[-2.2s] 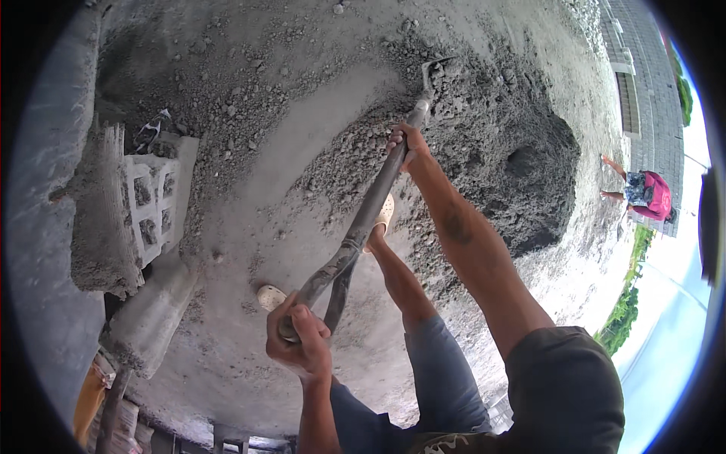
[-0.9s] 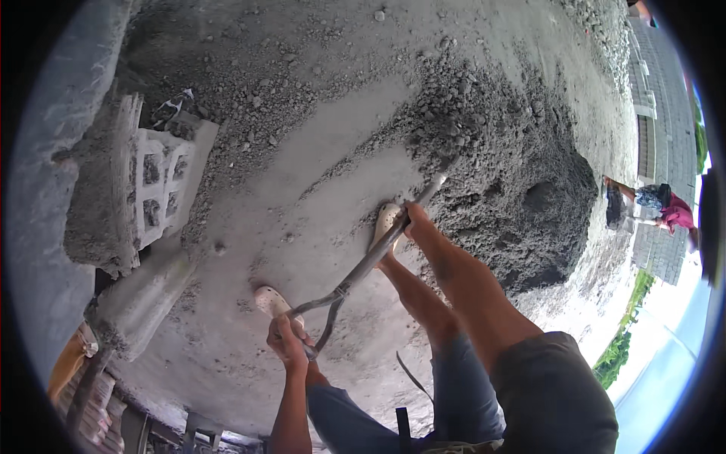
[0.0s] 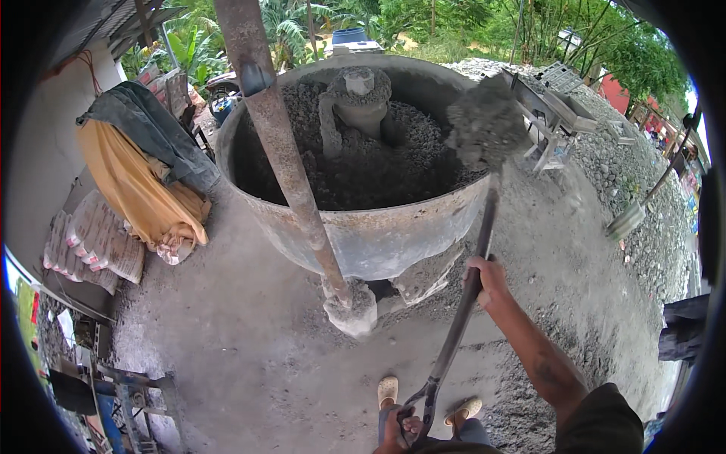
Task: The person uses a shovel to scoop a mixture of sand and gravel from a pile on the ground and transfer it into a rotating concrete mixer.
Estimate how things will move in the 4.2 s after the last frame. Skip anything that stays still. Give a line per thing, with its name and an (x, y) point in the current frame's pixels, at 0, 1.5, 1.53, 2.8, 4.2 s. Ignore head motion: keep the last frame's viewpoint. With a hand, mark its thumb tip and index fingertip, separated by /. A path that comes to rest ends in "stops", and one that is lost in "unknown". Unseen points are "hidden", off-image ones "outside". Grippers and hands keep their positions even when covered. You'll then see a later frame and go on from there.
metal shovel with D-handle: (478, 263) (538, 415) (538, 417) (480, 262) (534, 415)
left hand: (389, 404)/(399, 415) (502, 381)/(499, 388) (501, 382)/(498, 389) (373, 407)/(380, 416) (508, 392)/(504, 400)
right hand: (470, 260)/(473, 262) (542, 413)/(539, 414) (542, 413)/(539, 415) (470, 247)/(474, 251) (535, 413)/(535, 415)

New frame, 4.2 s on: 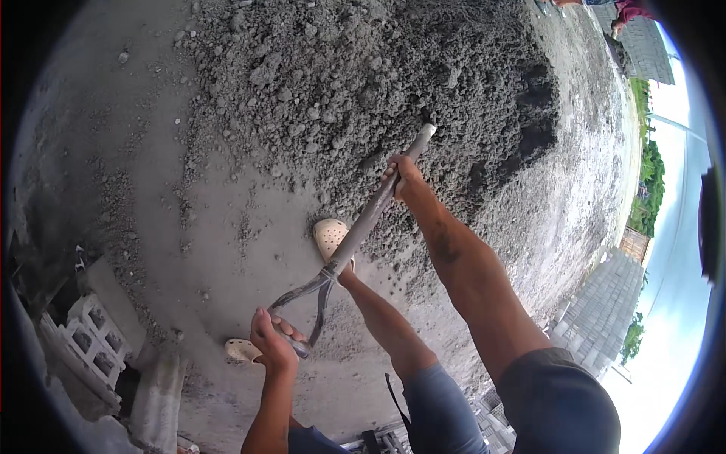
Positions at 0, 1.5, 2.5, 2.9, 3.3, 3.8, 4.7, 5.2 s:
metal shovel with D-handle: (383, 195) hidden (323, 218) (314, 196) (307, 281) outside hidden (242, 427)
left hand: (257, 309)/(274, 320) outside (210, 400)/(234, 410) (211, 319)/(222, 326) (230, 394)/(242, 396) outside outside outside

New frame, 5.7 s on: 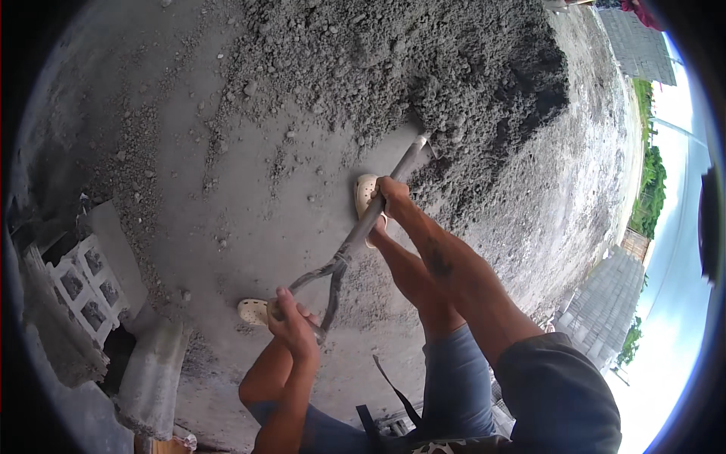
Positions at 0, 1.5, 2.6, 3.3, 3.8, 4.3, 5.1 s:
metal shovel with D-handle: (377, 207) hidden (256, 406) (337, 149) (355, 196) outside hidden
left hand: (274, 300)/(287, 312) outside outside (232, 271)/(247, 285) (243, 369)/(260, 375) outside outside

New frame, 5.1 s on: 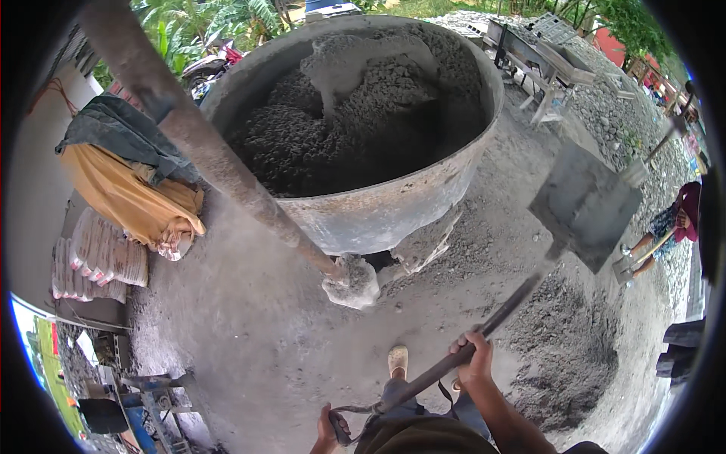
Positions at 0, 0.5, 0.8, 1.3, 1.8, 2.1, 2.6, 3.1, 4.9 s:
metal shovel with D-handle: (490, 327) (441, 370) (497, 350) (511, 347) (510, 377) (515, 361) (377, 252) (501, 376) (491, 415)
left hand: (331, 406)/(340, 420) (357, 381)/(354, 382) (461, 352)/(458, 362) (460, 339)/(457, 348) (424, 382)/(426, 391) (364, 409)/(376, 420) (342, 392)/(352, 406) (439, 389)/(431, 401) (370, 429)/(372, 435)
right hand: (468, 333)/(472, 333) (432, 366)/(430, 368) (486, 351)/(484, 353) (517, 340)/(517, 343) (517, 366)/(518, 369) (517, 347)/(518, 351) (390, 277)/(389, 267) (501, 368)/(494, 370) (485, 406)/(484, 409)

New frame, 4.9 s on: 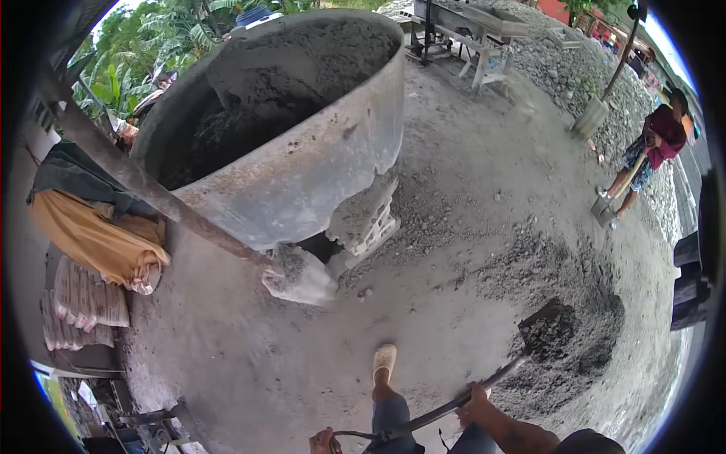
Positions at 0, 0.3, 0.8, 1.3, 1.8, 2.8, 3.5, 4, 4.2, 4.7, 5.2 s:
metal shovel with D-handle: (471, 394) (389, 267) (306, 231) (332, 201) (529, 450) outside (470, 445) outside outside (449, 410) (371, 344)
left hand: (328, 431)/(333, 437) (287, 411)/(303, 423) (269, 392)/(293, 399) (347, 182)/(380, 161) (545, 390)/(539, 391) outside (473, 435)/(472, 435) outside outside (457, 402)/(451, 404) (426, 329)/(399, 341)
right hand: (464, 384)/(463, 387) (368, 260)/(374, 266) (321, 306)/(331, 304) (390, 374)/(410, 353) outside outside outside outside outside outside outside

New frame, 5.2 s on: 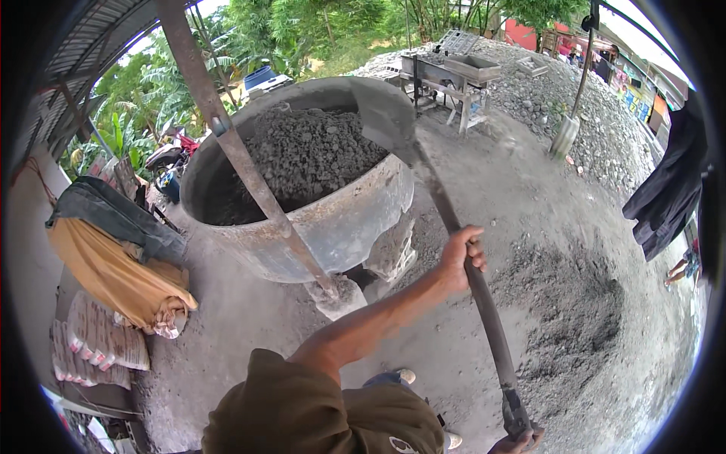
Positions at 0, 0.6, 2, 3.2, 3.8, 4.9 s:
metal shovel with D-handle: (462, 247) (523, 413) (515, 402) (469, 355) (375, 209) (473, 407)
left hand: (484, 230)/(473, 242) (519, 409)/(515, 407) (517, 397)/(517, 397) (474, 347)/(472, 346) (383, 188)/(378, 200) (461, 408)/(459, 407)
right hand: (533, 432)/(521, 428) outside (461, 434)/(457, 431) outside (499, 379)/(494, 375) outside/(407, 453)

